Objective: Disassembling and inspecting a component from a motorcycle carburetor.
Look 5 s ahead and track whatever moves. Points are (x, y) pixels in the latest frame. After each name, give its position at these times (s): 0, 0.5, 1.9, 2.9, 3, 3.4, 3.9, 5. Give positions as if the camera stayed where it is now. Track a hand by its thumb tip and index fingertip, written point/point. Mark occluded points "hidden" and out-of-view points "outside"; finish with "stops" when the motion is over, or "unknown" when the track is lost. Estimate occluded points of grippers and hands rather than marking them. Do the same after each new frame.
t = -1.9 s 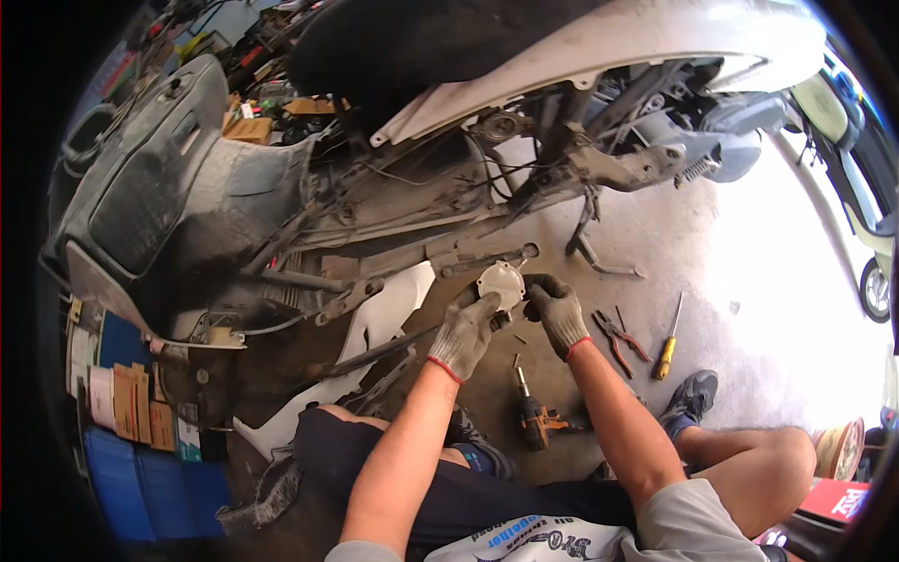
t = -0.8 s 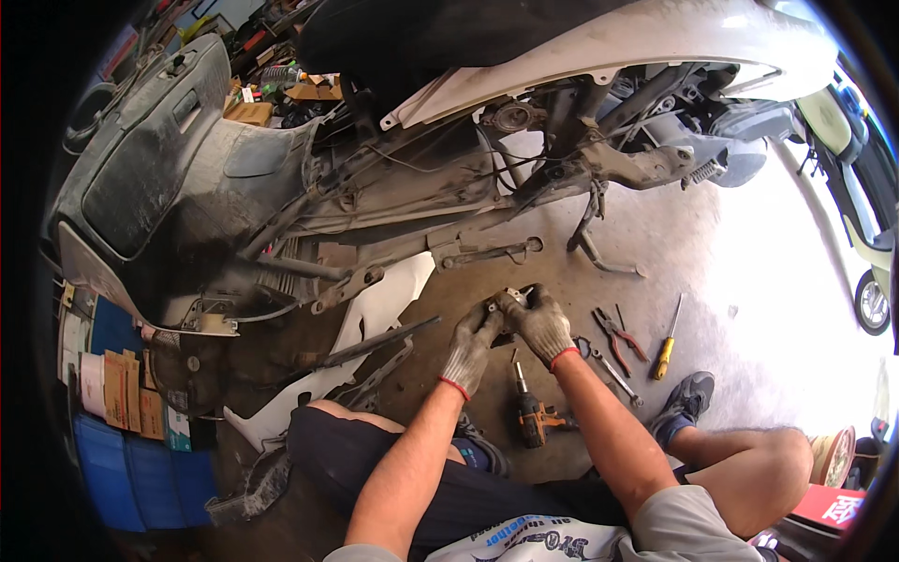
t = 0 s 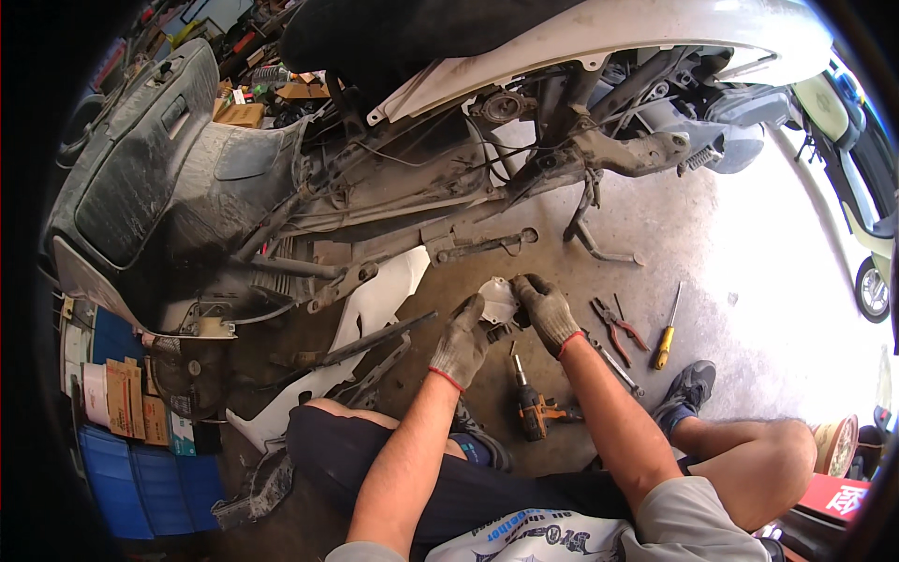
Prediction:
round metal carburetor valve body: (497, 305) (494, 301) (536, 275) (537, 296) (536, 298) (535, 297) (534, 298) (524, 300)
left hand: (480, 296)/(497, 288) (470, 292)/(493, 287) (528, 299)/(517, 278) (512, 305)/(500, 277) (510, 306)/(499, 279) (523, 304)/(501, 273) (522, 304)/(503, 275) (521, 299)/(489, 271)
right hand: (517, 278)/(510, 287) (509, 293)/(510, 283) (544, 274)/(521, 273) (568, 270)/(523, 269) (567, 270)/(522, 270) (566, 270)/(520, 271) (562, 270)/(517, 271) (554, 270)/(510, 274)

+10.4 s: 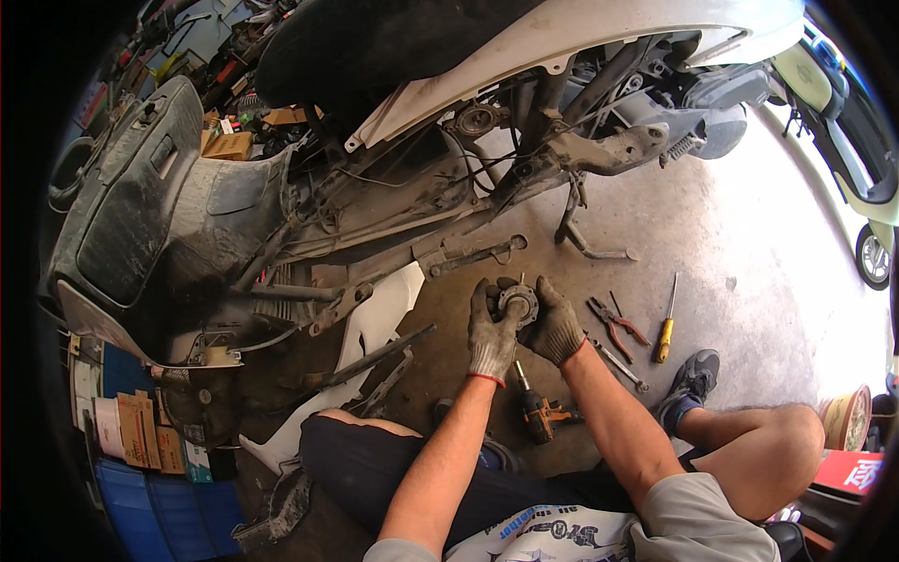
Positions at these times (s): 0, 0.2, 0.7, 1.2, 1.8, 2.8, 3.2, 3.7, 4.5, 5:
left hand: (518, 304)/(489, 282) (520, 303)/(492, 283) (507, 297)/(490, 281) (496, 295)/(488, 281) (491, 296)/(491, 283) (493, 296)/(491, 283) (496, 296)/(495, 283) (517, 301)/(498, 285) stops

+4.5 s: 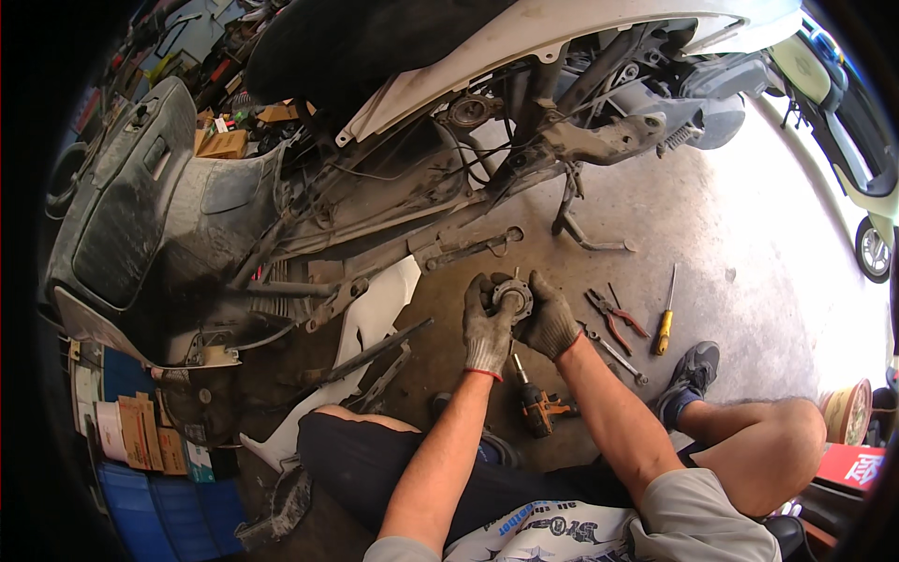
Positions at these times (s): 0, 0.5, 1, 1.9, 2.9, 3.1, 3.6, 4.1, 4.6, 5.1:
round metal carburetor valve body: (513, 298) (513, 299) (519, 294) (496, 287) (487, 291) stops
left hand: (514, 295)/(491, 277) (513, 298)/(484, 279) (529, 303)/(499, 271) (483, 285)/(486, 268) (457, 289)/(478, 274) stops
right hand: (537, 269)/(498, 276) (535, 271)/(497, 277) (541, 269)/(505, 273) (512, 283)/(501, 272) (507, 297)/(507, 280) (507, 296)/(507, 280) (509, 296)/(512, 279) stops

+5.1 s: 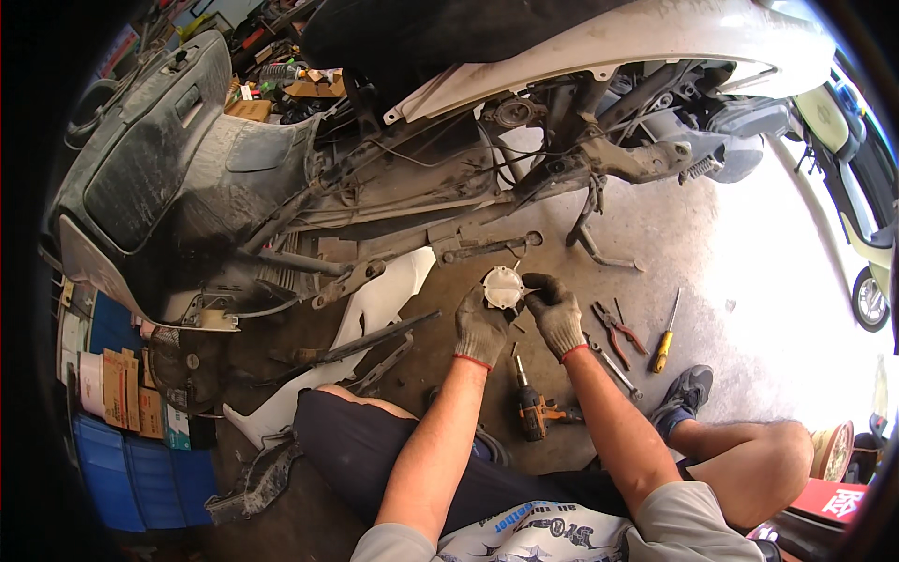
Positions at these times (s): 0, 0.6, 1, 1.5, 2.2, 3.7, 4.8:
round metal carburetor valve body: (503, 288) (503, 288) (506, 286) (514, 287) (516, 285) (523, 282) (514, 288)
thin pale diaphragm gasket: (503, 287) (503, 287) (505, 283) (513, 285) (515, 282) (523, 277) (532, 272)
left hand: (475, 284)/(495, 272) (474, 284)/(494, 272) (481, 282)/(500, 270) (495, 281)/(510, 269) (498, 283)/(515, 271) (513, 286)/(518, 270) (496, 288)/(511, 272)
right hand: (531, 297)/(530, 281) (524, 300)/(528, 278) (513, 309)/(523, 274) (515, 306)/(527, 273) (524, 298)/(530, 284) (529, 293)/(536, 287) (547, 285)/(550, 279)

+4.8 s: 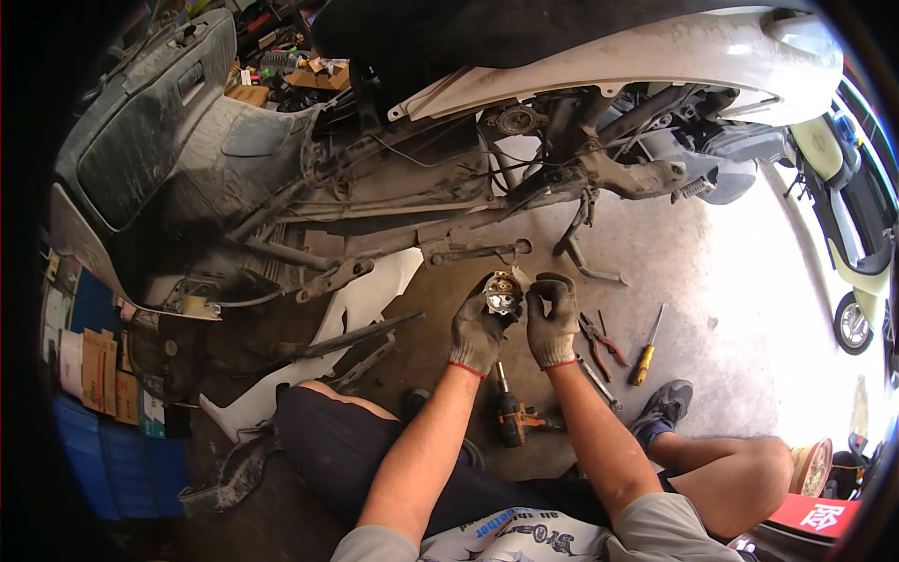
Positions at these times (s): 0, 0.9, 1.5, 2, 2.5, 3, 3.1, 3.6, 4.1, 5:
thin pale diaphragm gasket: (521, 280) (537, 279) (536, 279) (535, 280) (520, 282) (504, 284) (504, 286) (500, 284) (502, 294) (514, 293)
right hand: (535, 293)/(539, 287) (549, 292)/(555, 282) (547, 292)/(553, 283) (547, 292)/(553, 284) (543, 291)/(549, 283) (514, 307)/(518, 299) (514, 307)/(516, 299) (503, 315)/(507, 303) (538, 290)/(536, 289) (532, 294)/(530, 295)

